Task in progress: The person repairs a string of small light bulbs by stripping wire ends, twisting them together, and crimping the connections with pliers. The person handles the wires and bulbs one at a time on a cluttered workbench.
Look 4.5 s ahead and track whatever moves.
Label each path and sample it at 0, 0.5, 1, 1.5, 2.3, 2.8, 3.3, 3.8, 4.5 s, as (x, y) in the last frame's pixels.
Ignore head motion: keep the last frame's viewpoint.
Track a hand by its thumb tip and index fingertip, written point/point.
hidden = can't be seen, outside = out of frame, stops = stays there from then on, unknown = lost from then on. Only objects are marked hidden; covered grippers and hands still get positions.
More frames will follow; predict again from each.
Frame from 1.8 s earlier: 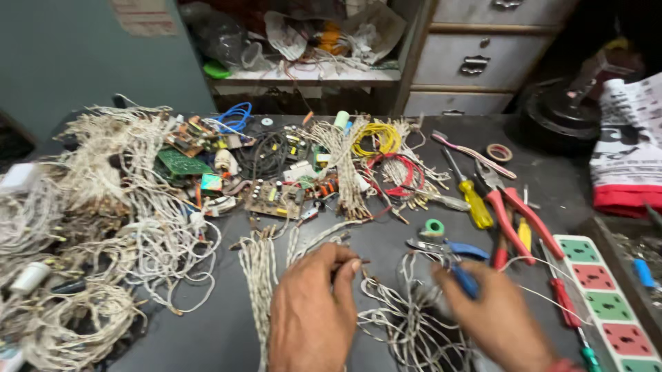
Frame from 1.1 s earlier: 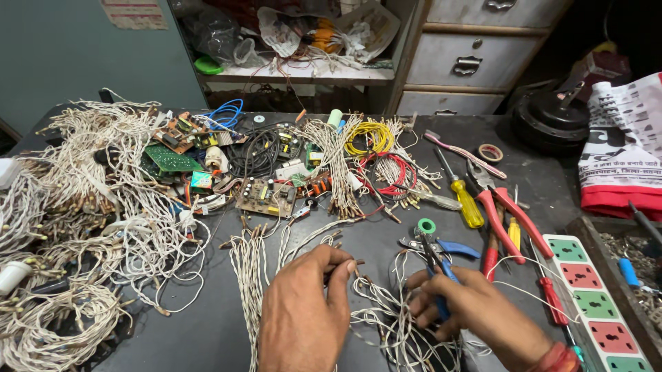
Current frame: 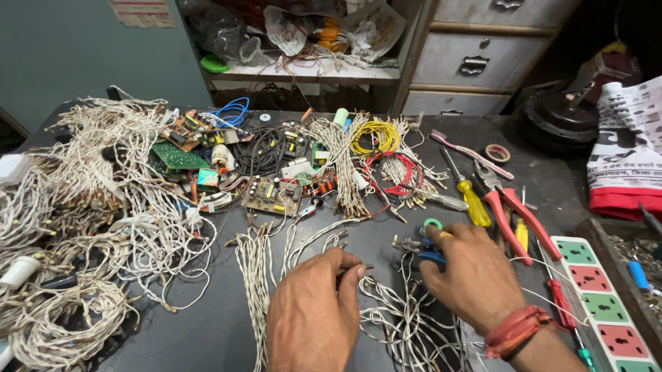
tangled white string of small bulbs: (403, 320) (405, 320) (412, 323) (407, 328) (403, 326) (394, 329) (383, 319) (393, 323) (386, 322)
left hand: (357, 268)/(352, 262) (356, 270)/(351, 264) (368, 265)/(359, 263) (380, 271)/(373, 269) (373, 259)/(372, 250) (376, 258)/(377, 255) (379, 263)/(386, 260) (359, 246)/(359, 236) (352, 242)/(342, 236)
right hand: (428, 262)/(431, 225) (426, 260)/(425, 219) (430, 244)/(427, 227) (402, 284)/(393, 266) (403, 279)/(399, 263) (388, 287)/(384, 271) (402, 269)/(393, 267) (397, 277)/(398, 266) (411, 271)/(400, 277)

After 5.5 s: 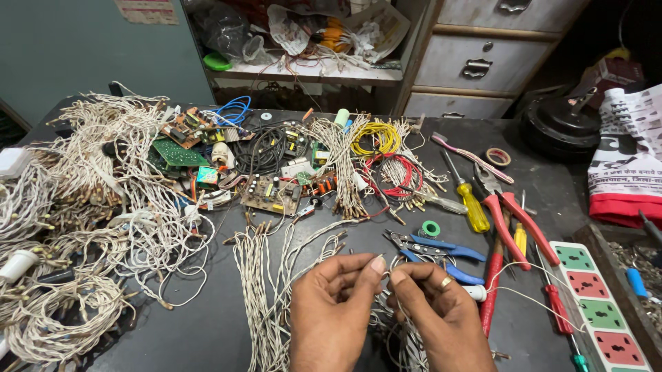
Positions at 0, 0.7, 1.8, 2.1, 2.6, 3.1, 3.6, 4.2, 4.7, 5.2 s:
tangled white string of small bulbs: (393, 331) (398, 334) (400, 339) (420, 332) (425, 332) (411, 343) (405, 342) (394, 341) (414, 323) (412, 322)
left hand: (379, 266)/(377, 262) (381, 264)/(374, 258) (385, 264)/(379, 258) (395, 268)/(390, 260) (396, 262)/(392, 257) (394, 264)/(385, 259) (392, 267)/(386, 260) (385, 264)/(382, 263) (368, 258)/(365, 257) (364, 259)/(360, 255)
right hand: (399, 281)/(393, 279) (411, 275)/(399, 283) (414, 273)/(398, 278) (429, 271)/(418, 270) (428, 270)/(418, 268) (412, 272)/(399, 275) (408, 274)/(397, 275) (397, 279)/(388, 273) (464, 240)/(461, 237) (478, 252)/(483, 244)

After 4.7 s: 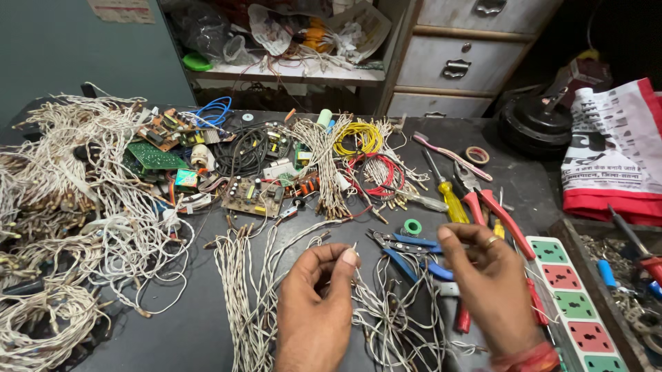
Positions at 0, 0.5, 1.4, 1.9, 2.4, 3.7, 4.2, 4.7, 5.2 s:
clear tester screwdriver: (425, 202) (425, 202) (455, 180) (462, 241) (446, 254) (442, 254) (439, 254) (438, 254) (449, 253)
left hand: (352, 257)/(349, 257) (348, 259)/(344, 255) (360, 258)/(355, 254) (365, 257)/(354, 258) (371, 262)/(358, 261) (365, 265)/(363, 260) (365, 262)/(365, 260) (365, 262)/(363, 260) (361, 257)/(356, 255)
right hand: (445, 238)/(443, 234) (460, 249)/(465, 240) (467, 201)/(468, 194) (515, 226)/(502, 211) (494, 238)/(475, 226) (487, 240)/(470, 231) (485, 239)/(465, 231) (483, 240)/(465, 232) (499, 240)/(479, 229)

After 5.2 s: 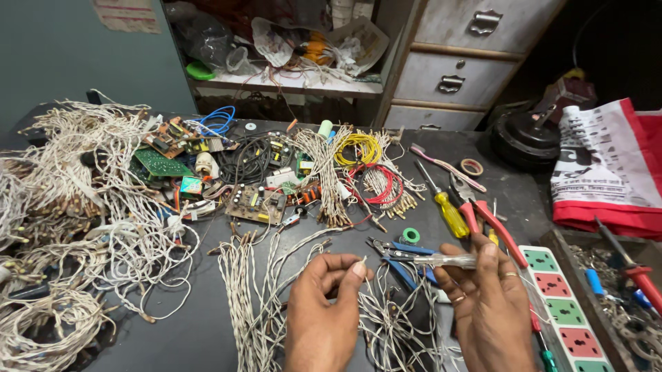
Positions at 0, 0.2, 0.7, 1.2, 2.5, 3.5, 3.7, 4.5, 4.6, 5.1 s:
clear tester screwdriver: (447, 260) (456, 251) (462, 261) (452, 262) (453, 261) (449, 261) (450, 261) (459, 235) (454, 230) (430, 242)
left hand: (360, 264)/(355, 263) (361, 262)/(360, 258) (358, 270)/(359, 268) (360, 274)/(361, 273) (361, 273)/(361, 273) (363, 277)/(362, 276) (364, 275)/(362, 277) (362, 277)/(361, 275) (365, 278)/(361, 277) (363, 274)/(358, 271)
right hand: (493, 249)/(473, 238) (506, 240)/(478, 235) (500, 251)/(483, 244) (488, 248)/(479, 248) (489, 245)/(479, 248) (488, 247)/(476, 250) (487, 245)/(476, 249) (512, 234)/(480, 234) (497, 230)/(474, 230) (440, 228)/(440, 213)

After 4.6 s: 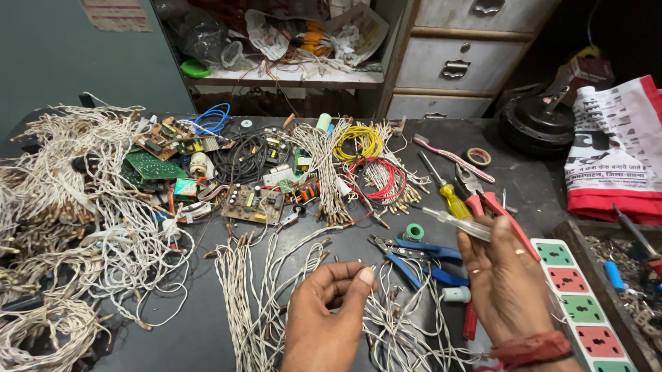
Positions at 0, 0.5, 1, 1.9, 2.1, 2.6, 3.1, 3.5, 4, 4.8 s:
tangled white string of small bulbs: (405, 325) (404, 325) (403, 331) (388, 330) (388, 329) (388, 331) (388, 330) (387, 332) (387, 331) (401, 318)
blue-handled flush cutters: (395, 253) (395, 253) (397, 255) (396, 271) (393, 271) (392, 273) (372, 265) (365, 262) (362, 264) (462, 236)
clear tester screwdriver: (461, 224) (436, 238) (438, 228) stops
left hand: (369, 277)/(365, 275) (366, 273)/(362, 269) (368, 271)/(359, 269) (344, 252)/(335, 252) (347, 252)/(336, 251) (352, 252)/(340, 253) (348, 252)/(338, 254) (348, 252)/(339, 252) (348, 253)/(338, 253) (349, 261)/(343, 260)
right hand: (508, 223)/(483, 223) (447, 222)/(446, 206) (399, 275)/(411, 225) (400, 283)/(393, 268) (398, 283)/(395, 267) (400, 285)/(399, 264) (390, 270)/(391, 277) (380, 266)/(380, 277) (381, 272)/(379, 263) (443, 228)/(468, 227)

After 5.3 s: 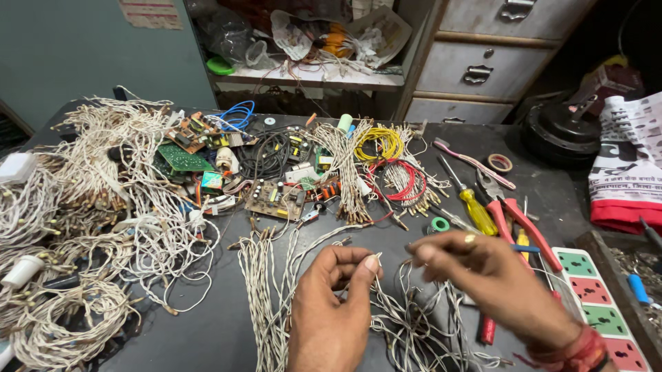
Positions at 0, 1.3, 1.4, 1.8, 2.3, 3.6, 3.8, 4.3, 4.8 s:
tangled white string of small bulbs: (419, 322) (422, 343) (427, 344) (421, 355) (423, 327) (424, 325) stops
blue-handled wire stripper: (414, 249) (414, 249) (414, 249) (414, 249) (451, 259) (484, 238) (537, 226) (481, 254) (493, 247)
left hand: (375, 258)/(365, 257) (389, 250)/(382, 242) (394, 247)/(389, 235) (401, 264)/(392, 249) (379, 259)/(371, 245) (380, 259)/(370, 250) (379, 258)/(369, 248) (381, 260)/(372, 250) (383, 260)/(374, 252)
right hand: (434, 256)/(418, 249) (410, 265)/(404, 262) (414, 264)/(409, 261) (406, 279)/(400, 266) (465, 264)/(467, 240) (478, 255)/(485, 228) (520, 228)/(498, 221) (479, 269)/(467, 229) (480, 261)/(470, 224)

